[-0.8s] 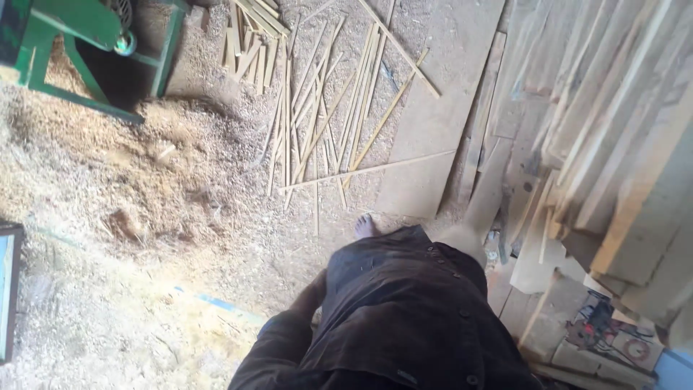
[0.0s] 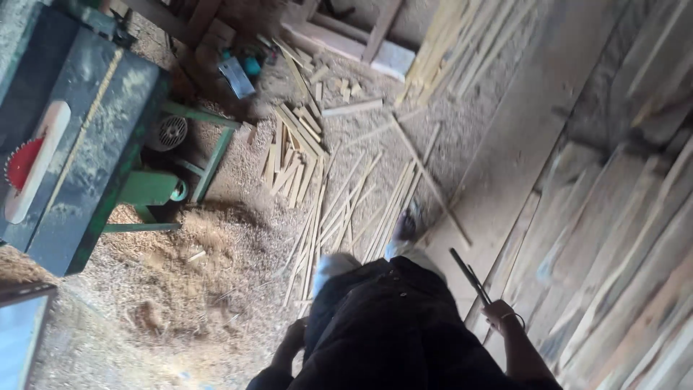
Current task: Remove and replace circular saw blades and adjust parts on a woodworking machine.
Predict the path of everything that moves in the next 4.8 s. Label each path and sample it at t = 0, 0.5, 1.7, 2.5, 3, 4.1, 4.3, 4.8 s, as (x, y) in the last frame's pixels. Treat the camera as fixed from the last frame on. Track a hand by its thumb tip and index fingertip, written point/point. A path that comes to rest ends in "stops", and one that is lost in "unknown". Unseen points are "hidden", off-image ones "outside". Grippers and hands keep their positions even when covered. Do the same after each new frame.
long dark metal wrench: (471, 278) (479, 164) outside outside outside hidden hidden hidden
left hand: (322, 319)/(317, 310) (308, 187)/(303, 190) outside outside outside outside outside outside
right hand: (480, 306)/(483, 311) (482, 196)/(489, 199) outside outside outside outside outside outside

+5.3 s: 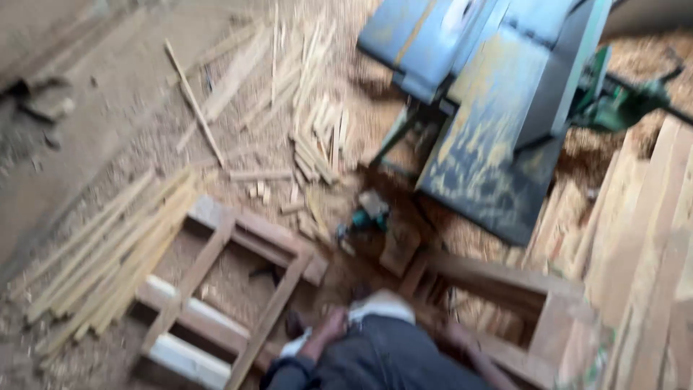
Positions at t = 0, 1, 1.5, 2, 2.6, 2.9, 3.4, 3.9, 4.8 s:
left hand: (349, 326)/(350, 322) (357, 342)/(361, 342) (348, 334)/(356, 338) (353, 337)/(353, 335) (252, 338)/(247, 339) (277, 313)/(271, 321) (255, 338)/(257, 347) (277, 234)/(274, 241) (256, 186)/(254, 192)
right hand: (437, 329)/(436, 324) (433, 361)/(435, 355) (418, 366)/(421, 359) (422, 368)/(425, 361) (425, 330)/(425, 323) (421, 237)/(418, 230) (433, 168)/(439, 152) (434, 162)/(437, 155) (437, 176)/(436, 171)

